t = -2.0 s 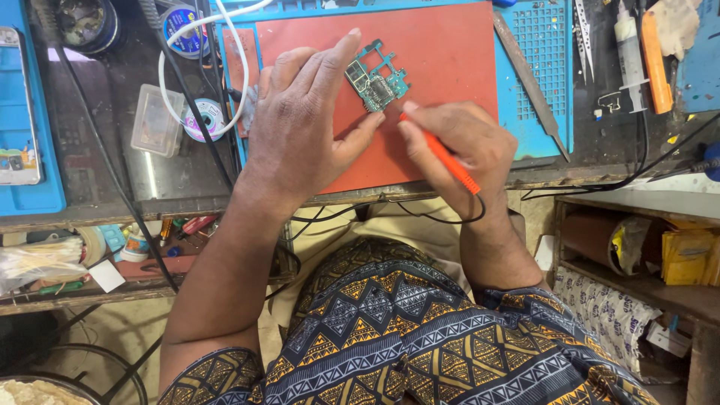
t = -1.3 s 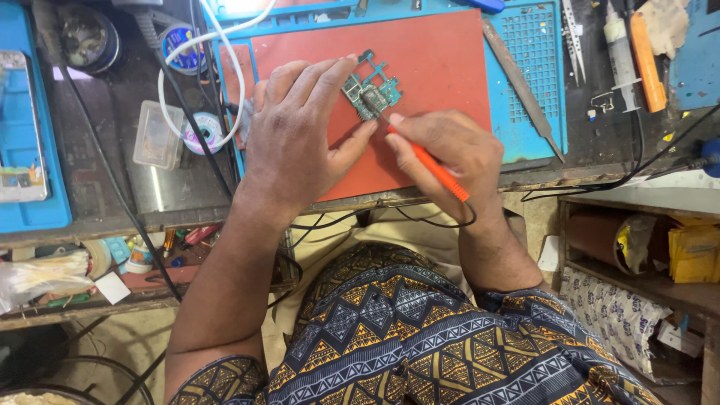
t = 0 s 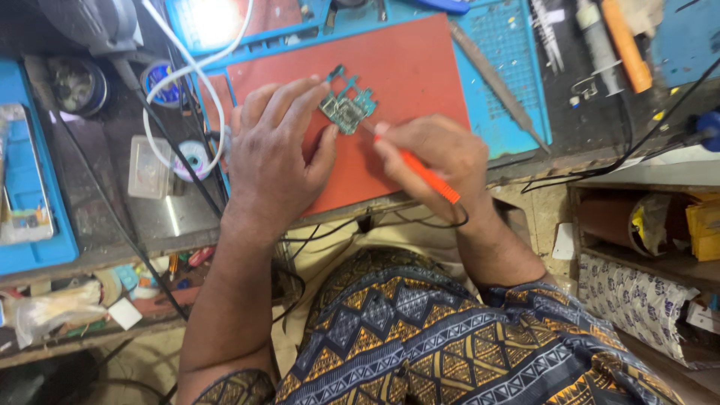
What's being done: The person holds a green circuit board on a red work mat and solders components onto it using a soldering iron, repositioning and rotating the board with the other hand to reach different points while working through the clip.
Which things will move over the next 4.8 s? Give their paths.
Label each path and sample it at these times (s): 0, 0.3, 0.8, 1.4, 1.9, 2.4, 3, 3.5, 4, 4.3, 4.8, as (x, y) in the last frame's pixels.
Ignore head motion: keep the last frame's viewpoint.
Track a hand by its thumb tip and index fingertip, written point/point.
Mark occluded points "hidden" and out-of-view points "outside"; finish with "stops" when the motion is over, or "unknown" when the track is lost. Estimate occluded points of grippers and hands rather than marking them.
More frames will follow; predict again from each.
green circuit board: (348, 101) (350, 110) (352, 114) (355, 116) (357, 117) (359, 119) stops
orange-handled soldering iron: (414, 164) (410, 176) (415, 181) (415, 188) (426, 187) (424, 192) (424, 196) (429, 187) stops
left hand: (333, 131)/(323, 85) (338, 141)/(327, 98) (339, 144)/(330, 101) (341, 146)/(331, 103) (345, 147)/(335, 104) (347, 150)/(337, 108) stops
right hand: (381, 148)/(381, 128) (381, 158)/(381, 142) (387, 159)/(386, 146) (390, 165)/(389, 153) (395, 163)/(395, 152) (393, 171)/(393, 160) (395, 171)/(395, 160) (393, 169)/(393, 156) stops

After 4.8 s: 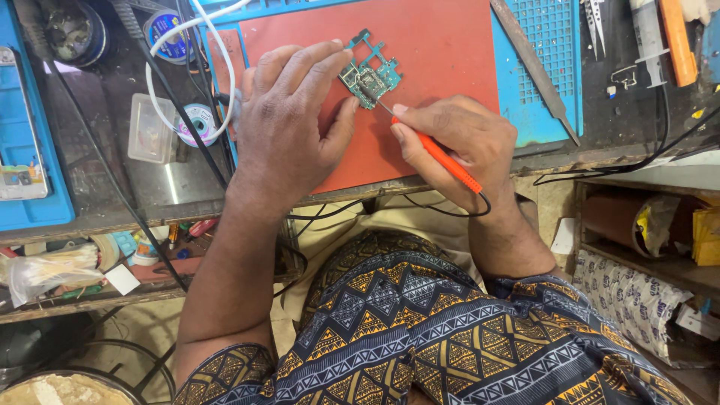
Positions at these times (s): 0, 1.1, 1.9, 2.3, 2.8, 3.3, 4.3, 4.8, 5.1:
green circuit board: (370, 71) (374, 82) (379, 82) (379, 85) (379, 89) (379, 87) (378, 83) stops
orange-handled soldering iron: (435, 151) (449, 158) (454, 159) (452, 156) (448, 160) (445, 158) (450, 156) (442, 155) (447, 150)
left hand: (353, 107)/(344, 54) (361, 117)/(350, 71) (363, 116)/(352, 72) (366, 120)/(356, 71) (363, 120)/(355, 69) (363, 120)/(355, 67) (362, 117)/(352, 62) stops
right hand: (401, 128)/(402, 109) (411, 132)/(412, 119) (413, 130)/(414, 114) (412, 130)/(413, 114) (414, 135)/(415, 117) (414, 133)/(417, 109) (413, 135)/(415, 116) (410, 131)/(412, 109) (410, 128)/(412, 106)

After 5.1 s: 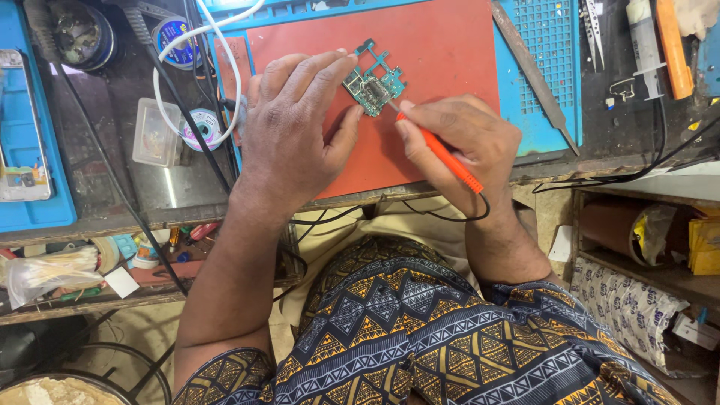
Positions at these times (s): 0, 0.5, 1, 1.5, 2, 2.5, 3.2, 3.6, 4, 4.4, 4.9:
orange-handled soldering iron: (439, 150) (435, 150) (441, 143) (465, 145) (444, 149) (442, 149) (454, 143) (453, 145) (445, 146) (441, 149) (450, 140)
left hand: (358, 113)/(349, 58) (355, 112)/(348, 58) (355, 112)/(349, 55) (363, 119)/(353, 56) (366, 117)/(332, 29) (369, 121)/(335, 29) (378, 133)/(342, 28) (375, 129)/(342, 29) stops
right hand: (403, 128)/(406, 106) (404, 124)/(406, 105) (403, 122)/(407, 101) (435, 111)/(437, 96) (410, 124)/(412, 102) (413, 121)/(415, 102) (419, 118)/(422, 102) (422, 116)/(424, 100) (415, 120)/(418, 103) (413, 124)/(414, 105) (417, 118)/(419, 99)

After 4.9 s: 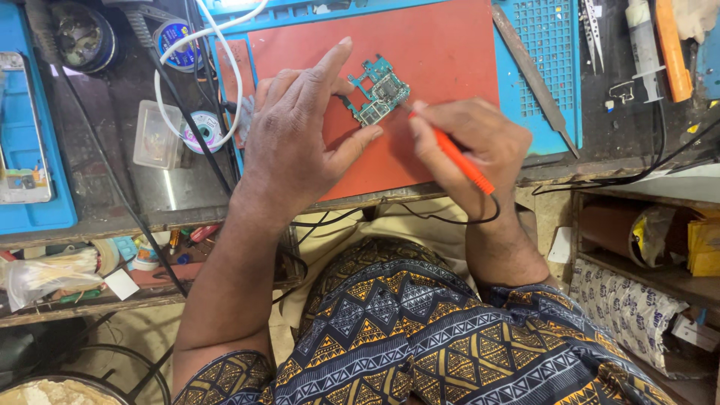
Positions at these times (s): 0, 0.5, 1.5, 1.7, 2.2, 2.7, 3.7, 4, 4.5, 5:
green circuit board: (376, 91) (375, 90) (373, 92) (374, 91) (378, 107) (386, 98) (389, 93) stops
orange-handled soldering iron: (450, 150) (458, 144) (453, 146) (449, 145) (473, 150) (460, 161) (450, 161) stops
left hand: (374, 137)/(343, 40) (375, 135)/(345, 41) (375, 137)/(344, 44) (374, 137)/(343, 42) (374, 155)/(355, 45) (379, 142)/(341, 28) (392, 146)/(338, 34) (392, 145)/(338, 36) (389, 143)/(338, 37) (384, 142)/(343, 38)
right hand: (418, 128)/(419, 109) (422, 117)/(424, 104) (416, 122)/(419, 106) (413, 122)/(416, 107) (440, 117)/(440, 103) (428, 129)/(428, 115) (415, 133)/(416, 118) stops

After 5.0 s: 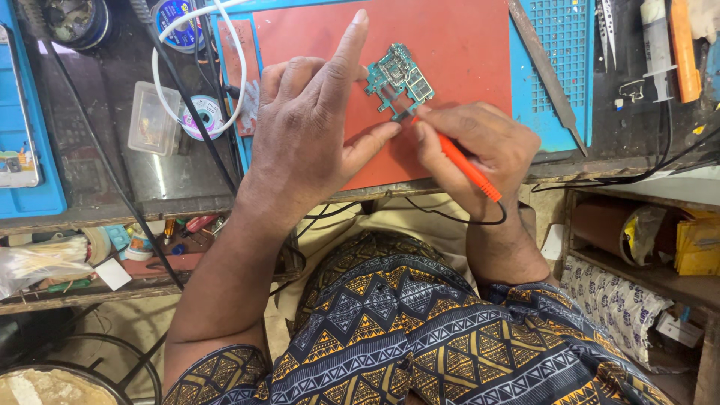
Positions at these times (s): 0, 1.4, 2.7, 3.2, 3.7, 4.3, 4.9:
orange-handled soldering iron: (456, 155) (465, 149) (466, 149) (465, 147) (452, 155) (459, 148) (462, 142)

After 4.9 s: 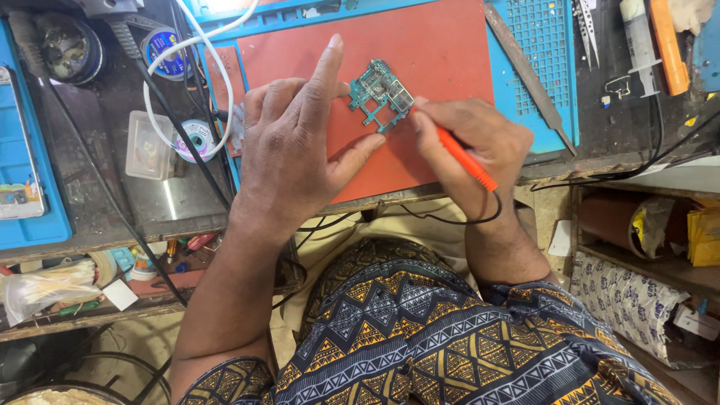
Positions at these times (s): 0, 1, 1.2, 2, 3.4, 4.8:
orange-handled soldering iron: (452, 146) (441, 152) (442, 152) (453, 138) (438, 143) (443, 136)

